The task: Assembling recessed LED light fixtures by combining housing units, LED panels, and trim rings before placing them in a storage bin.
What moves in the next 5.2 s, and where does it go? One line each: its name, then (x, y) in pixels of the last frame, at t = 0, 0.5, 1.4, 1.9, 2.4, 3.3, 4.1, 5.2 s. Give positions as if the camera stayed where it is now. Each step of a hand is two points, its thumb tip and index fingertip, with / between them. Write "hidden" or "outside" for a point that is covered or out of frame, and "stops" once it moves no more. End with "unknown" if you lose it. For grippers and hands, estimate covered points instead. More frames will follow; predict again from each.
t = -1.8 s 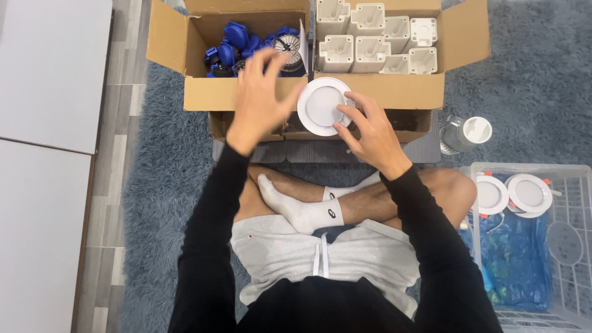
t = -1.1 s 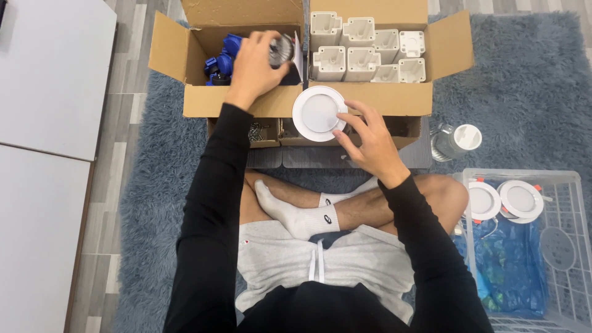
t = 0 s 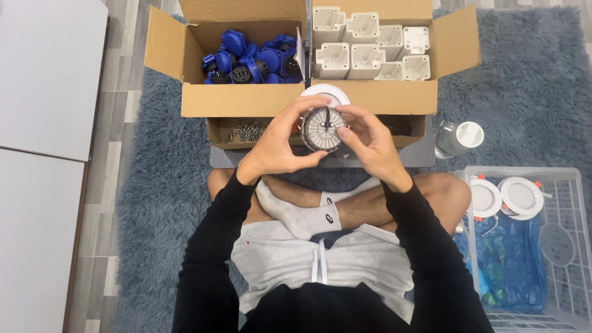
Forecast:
white trim ring with orange clips: (325, 105) (325, 105) (323, 111) (321, 114) (320, 110) (321, 110) (334, 133) (349, 206)
round finned metal LED housing: (324, 129) (325, 122) (326, 110) (323, 112) (321, 109) (321, 111) (321, 134) (335, 207)
left hand: (327, 155)/(327, 102) (316, 128)/(316, 99) (320, 113)/(320, 90) (316, 112)/(315, 92) (311, 111)/(311, 94) (324, 136)/(330, 90) (330, 159)/(325, 112) (342, 232)/(342, 188)
right hand: (340, 130)/(337, 107) (341, 123)/(338, 101) (337, 108)/(337, 91) (334, 109)/(333, 94) (332, 108)/(332, 95) (327, 110)/(330, 96) (337, 150)/(347, 108) (352, 238)/(347, 159)

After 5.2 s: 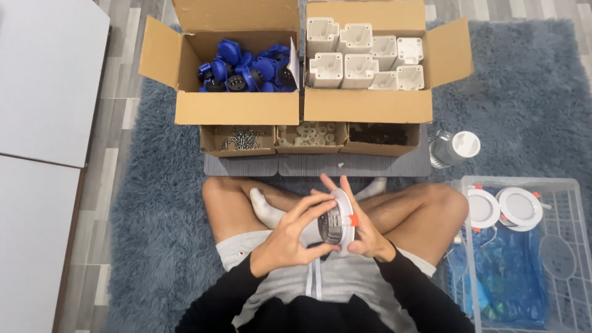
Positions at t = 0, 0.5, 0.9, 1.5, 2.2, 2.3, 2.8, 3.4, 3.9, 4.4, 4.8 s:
white trim ring with orange clips: (344, 222) (345, 224) (350, 224) (348, 221) (343, 237) (343, 238) (334, 228) (337, 226) (348, 226) (372, 230) (523, 247)
round finned metal LED housing: (330, 223) (334, 226) (338, 228) (339, 227) (329, 237) (328, 237) (333, 225) (338, 211) hidden hidden hidden
frosted diffuser disc: hidden hidden hidden hidden (347, 235) (348, 235) (337, 226) (341, 224) (353, 222) (384, 220) (547, 231)
left hand: (338, 248)/(336, 204) (340, 252)/(339, 210) (343, 256)/(342, 210) (347, 250)/(343, 209) (338, 261)/(340, 219) (339, 259)/(341, 218) (323, 224)/(330, 202) (328, 225)/(333, 206) (336, 221)/(342, 206) (356, 226)/(357, 207) (348, 235)/(348, 217)
right hand: (348, 255)/(343, 176) (341, 261)/(346, 193) (349, 241)/(347, 190) (347, 242)/(344, 191) (353, 214)/(339, 211) (356, 214)/(342, 215) (352, 218)/(346, 213) (358, 218)/(346, 204) (363, 218)/(356, 211) (385, 224)/(387, 219) (540, 243)/(534, 237)

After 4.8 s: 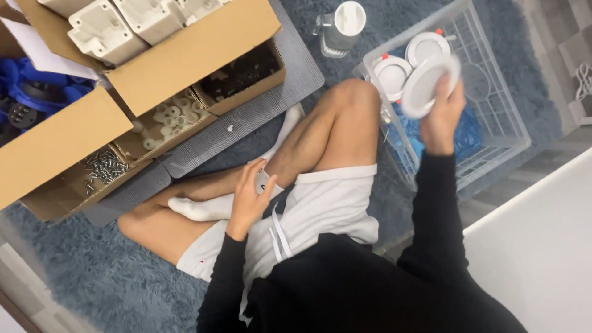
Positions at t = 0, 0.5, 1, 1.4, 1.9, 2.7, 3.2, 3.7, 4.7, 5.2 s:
white trim ring with orange clips: (430, 86) (399, 74) (388, 77) (387, 76) (381, 75) (381, 65) (382, 74) (378, 83) stops
frosted diffuser disc: (430, 87) (394, 78) (374, 95) (377, 111) (378, 111) (371, 132) stops
blue socket with black back: (22, 116) (22, 116) (22, 116) (22, 116) (22, 116) (5, 117) (14, 115) (17, 103) (15, 134) (192, 173)
left hand: (276, 177)/(266, 160) (271, 185)/(264, 175) (263, 189)/(257, 176) (215, 181)/(208, 164) outside outside (11, 103)/outside (24, 95)/outside (36, 160)/outside (204, 186)/(172, 166)
right hand: (443, 74)/(437, 70) (410, 64)/(416, 65) (397, 65)/(407, 55) (400, 75)/(410, 65) (396, 92)/(406, 76) (394, 58)/(406, 56) (401, 65)/(404, 68) (402, 73)/(404, 66) (197, 90)/(226, 88) (196, 82)/(251, 102)

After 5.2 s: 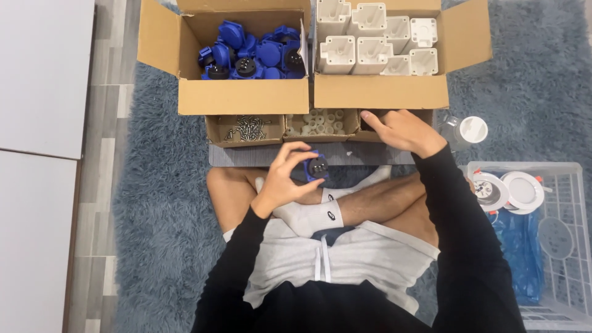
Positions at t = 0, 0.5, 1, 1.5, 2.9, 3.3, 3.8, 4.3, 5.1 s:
blue socket with black back: (315, 167) (325, 162) (324, 161) (324, 157) (326, 163) (326, 161) (324, 162) (324, 163) (330, 174)
black rubber gasket: hidden hidden hidden (397, 129) (326, 160) (326, 160) (324, 161) (324, 162) (330, 174)
left hand: (323, 181)/(316, 153) (330, 174)/(326, 149) (329, 173)/(325, 149) (328, 168)/(321, 144) (318, 168)/(321, 166) (319, 168)/(321, 166) (316, 170)/(318, 171) (321, 175)/(318, 172) (330, 185)/(320, 169)
right hand: (367, 112)/(389, 146) (370, 118)/(389, 146) (386, 129)/(380, 122) (396, 134)/(394, 126) (336, 167)/(335, 165) (336, 166)/(335, 164) (336, 169)/(332, 169) (335, 172)/(333, 170) (343, 169)/(340, 164)

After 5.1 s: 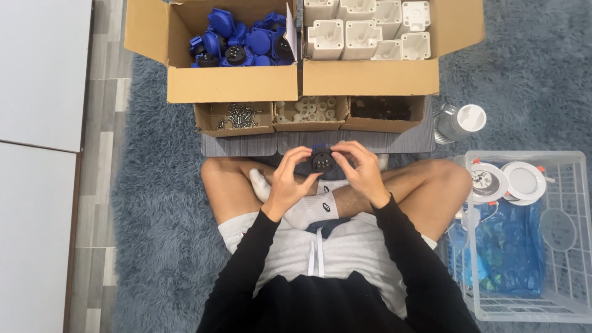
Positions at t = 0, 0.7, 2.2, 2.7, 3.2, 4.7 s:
blue socket with black back: (321, 160) (329, 171) (294, 180) (296, 182) (321, 186) (288, 187)
black rubber gasket: (321, 160) (329, 172) (295, 180) hidden hidden hidden
white plastic socket housing: (361, 38) (361, 38) (374, 30) (327, 172) (327, 179) (288, 178)
left hand: (321, 171)/(310, 154) (325, 180)/(322, 165) (287, 185)/(281, 179) (309, 197)/(295, 175) (328, 199)/(326, 180) (300, 192)/(290, 171)
right hand: (335, 154)/(331, 149) (338, 164)/(338, 162) (369, 51)/(381, 42) (328, 186)/(341, 152) (322, 193)/(328, 167) (291, 100)/(308, 107)

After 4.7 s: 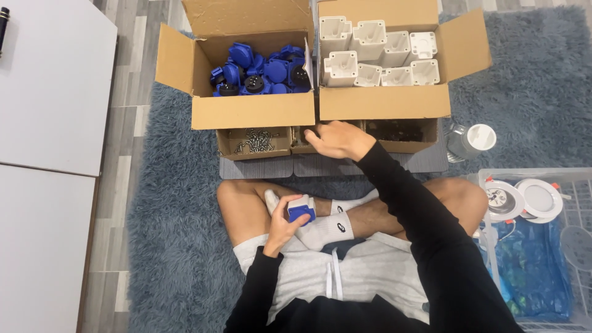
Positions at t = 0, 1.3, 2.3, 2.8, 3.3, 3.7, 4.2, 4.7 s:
blue socket with black back: (301, 214) (306, 211) (330, 221) (343, 233) (312, 179) (318, 152) (326, 145) (326, 145)
white plastic socket housing: (301, 204) (312, 202) (328, 206) (348, 218) (316, 173) (319, 156) (325, 151) (325, 151)
small white cable gland: hidden (331, 208) (341, 206) (336, 191) (331, 175) (334, 151) (340, 149) (340, 149)
left hand: (313, 218)/(302, 197) (317, 207)/(317, 192) (345, 223)/(332, 194) (355, 231)/(365, 211) (337, 194)/(318, 163) (339, 168)/(316, 139) (289, 167)/(267, 151) (232, 222)/(227, 212)
right hand: (305, 130)/(320, 136) (332, 211)/(332, 199) (340, 199)/(336, 201) (355, 187)/(346, 210) (471, 225)/(468, 226) (462, 227)/(463, 226) (454, 237)/(460, 232) (439, 243)/(446, 233)

